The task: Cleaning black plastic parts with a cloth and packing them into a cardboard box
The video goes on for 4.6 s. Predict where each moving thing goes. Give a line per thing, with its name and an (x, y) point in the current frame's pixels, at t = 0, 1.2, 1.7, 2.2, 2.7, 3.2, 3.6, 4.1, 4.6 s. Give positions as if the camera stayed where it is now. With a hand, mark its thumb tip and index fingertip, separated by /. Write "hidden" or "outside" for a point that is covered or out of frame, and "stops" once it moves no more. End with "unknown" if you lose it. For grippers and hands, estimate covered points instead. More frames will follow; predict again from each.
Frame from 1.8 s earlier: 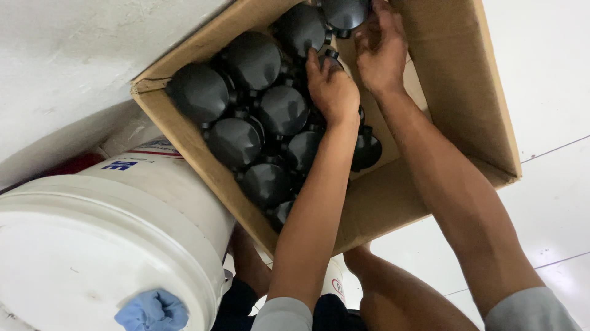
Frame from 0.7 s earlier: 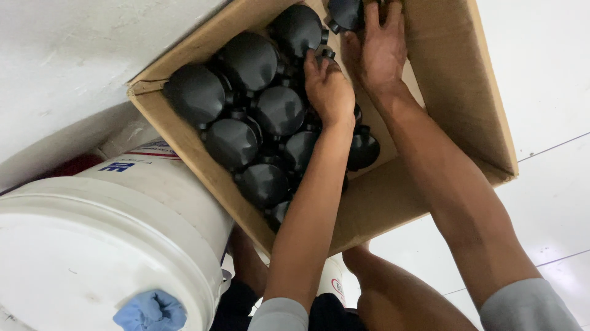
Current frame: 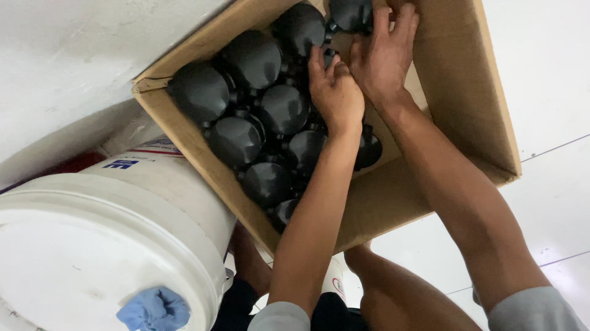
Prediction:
round black plastic part: (350, 12) (363, 4) (363, 4) (363, 4) (363, 4) (363, 4) (363, 4) (363, 4) (356, 12)
round black plastic part: (200, 91) (202, 89) (206, 90) (349, 62) (379, 61) (382, 50) (370, 54) (369, 52) (354, 57)
left hand: (339, 70)/(316, 45) (192, 118)/(181, 111) (180, 141)/(176, 120) (293, 99)/(284, 70) (373, 102)/(365, 88) (372, 95)/(363, 80) (370, 95)/(370, 88) (367, 87)/(356, 77) (363, 84)/(358, 72)
right hand: (360, 39)/(379, 18) (216, 91)/(209, 64) (221, 99)/(219, 75) (353, 85)/(359, 61) (380, 75)/(385, 65) (384, 63)/(389, 57) (374, 70)/(376, 61) (375, 70)/(385, 47) (356, 34)/outside

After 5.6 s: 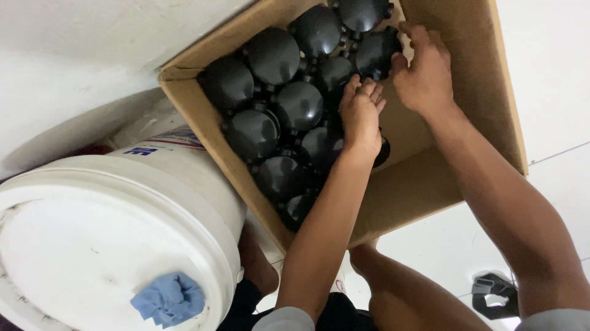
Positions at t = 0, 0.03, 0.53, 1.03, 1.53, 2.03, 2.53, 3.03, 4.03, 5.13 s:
round black plastic part: (252, 133) (252, 133) (252, 133) (245, 136) (304, 101) (399, 107) (395, 97) stops
round black plastic part: (280, 177) (280, 177) (280, 177) (280, 177) (280, 177) (280, 177) (280, 177) (280, 177) (270, 185) (412, 137)
left hand: (369, 85)/(359, 74) (366, 85)/(355, 72) (246, 153)/(225, 139) (236, 161)/(221, 152) (287, 150)/(270, 127) (398, 129)/(375, 120) (406, 122)/(379, 110) (395, 126)/(373, 120) (284, 200)/(256, 188) (424, 148)/(403, 138)
right hand: (400, 58)/(400, 25) (399, 58)/(397, 24) (288, 128)/(284, 113) (260, 129)/(267, 114) (322, 98)/(325, 88) (413, 103)/(423, 94) (407, 95)/(414, 81) (405, 102)/(420, 79) (288, 176)/(295, 156) (429, 136)/(435, 136)

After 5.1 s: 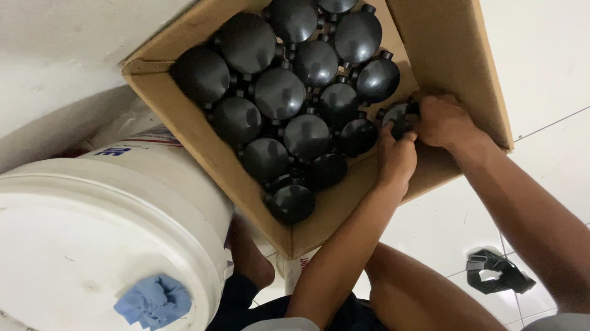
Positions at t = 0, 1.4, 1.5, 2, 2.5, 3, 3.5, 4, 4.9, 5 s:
round black plastic part: (399, 120) (392, 117) (389, 121) stops
round black plastic part: (292, 203) (292, 203) (292, 203) (293, 199) (308, 215) (348, 70) (305, 27) (301, 21) (303, 16) (303, 16)
left hand: (412, 130)/(391, 121) (389, 134)/(385, 119) (346, 146)/(341, 124) (295, 193)/(256, 180) (292, 208)/(266, 186) (338, 107)/(322, 86) (332, 56)/(322, 44) (327, 51)/(315, 37) (262, 95)/(238, 83) (264, 96)/(240, 82)
right hand: (416, 118)/(423, 117) (410, 109)/(414, 90) (401, 113)/(396, 97) (306, 198)/(304, 186) (316, 209)/(311, 188) (369, 74)/(374, 70) (323, 23)/(328, 29) (328, 22)/(322, 8) (287, 97)/(297, 76) (292, 95)/(300, 74)

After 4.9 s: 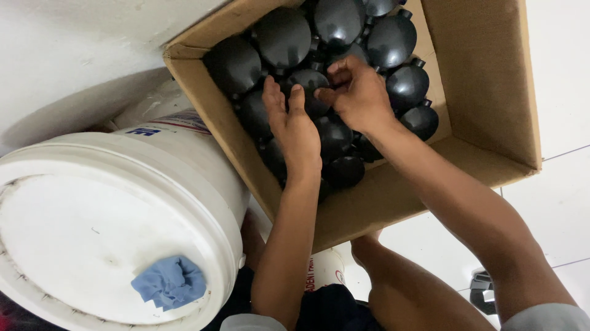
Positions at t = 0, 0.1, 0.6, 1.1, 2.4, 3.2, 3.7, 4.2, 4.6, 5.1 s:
round black plastic part: (309, 92) (312, 90) (338, 77) (393, 43) hidden hidden (378, 6) (385, 3) stops
round black plastic part: (282, 38) (282, 38) (282, 38) (282, 38) (282, 38) (282, 38) (282, 38) (290, 32) (285, 33) (326, 39)
left hand: (295, 90)/(271, 76) (297, 91)/(273, 75) (312, 91)/(299, 64) (359, 55)/outside (346, 39)/outside (339, 46)/(344, 12) (335, 50)/(343, 13) (287, 53)/(263, 23) (284, 50)/(256, 23) (312, 66)/(293, 34)
right hand: (318, 95)/(330, 75) (323, 93)/(333, 73) (354, 75)/(361, 62) (412, 34)/(413, 20) unknown

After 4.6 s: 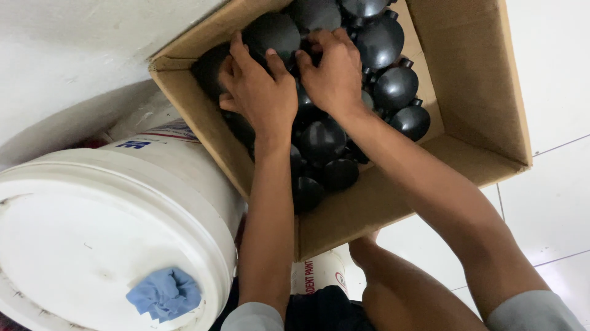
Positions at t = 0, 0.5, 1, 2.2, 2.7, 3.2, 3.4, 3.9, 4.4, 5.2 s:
round black plastic part: (272, 40) (311, 44) (384, 65) (341, 67) stops
round black plastic part: (323, 141) (323, 141) (323, 141) (323, 141) (323, 141) (331, 132) (337, 130) (396, 79) (402, 40) (394, 38)
left hand: (269, 57)/(240, 32) (297, 72)/(276, 42) (362, 95)/(347, 67) (311, 103)/(294, 72) (311, 106)/(309, 78) (313, 128)/(308, 116) (321, 133)/(314, 118) (377, 102)/(364, 86) (365, 93)/(357, 68) (359, 111)/(353, 72)
right hand: (302, 53)/(307, 43) (325, 59)/(353, 48) (387, 85)/(406, 62) (356, 80)/(363, 50) (353, 80)/(362, 50) (341, 129)/(347, 120) (345, 124)/(352, 116) (401, 94)/(417, 70) (411, 55)/(430, 46) (414, 47)/(422, 29)

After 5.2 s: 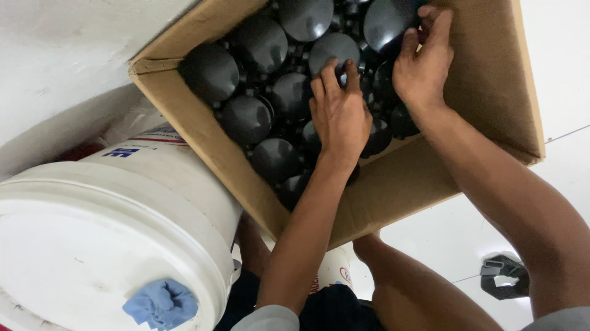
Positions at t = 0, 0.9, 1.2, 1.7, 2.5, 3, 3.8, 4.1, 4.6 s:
round black plastic part: (275, 159) (275, 159) (275, 159) (272, 159) (281, 161) (368, 111) (355, 105) stops
left hand: (356, 105)/(349, 63) (347, 107)/(347, 61) (318, 106)/(311, 71) (265, 150)/(259, 122) (268, 161)/(239, 137) (332, 153)/(322, 126) (346, 160)/(326, 129) (344, 159)/(324, 129) (294, 147)/(247, 144)
right hand: (415, 32)/(422, 13) (394, 45)/(409, 3) (391, 65)/(400, 40) (335, 141)/(335, 117) (304, 160)/(309, 138) (386, 111)/(388, 95) (370, 106)/(378, 83) (369, 107)/(377, 81) (277, 116)/(279, 92)

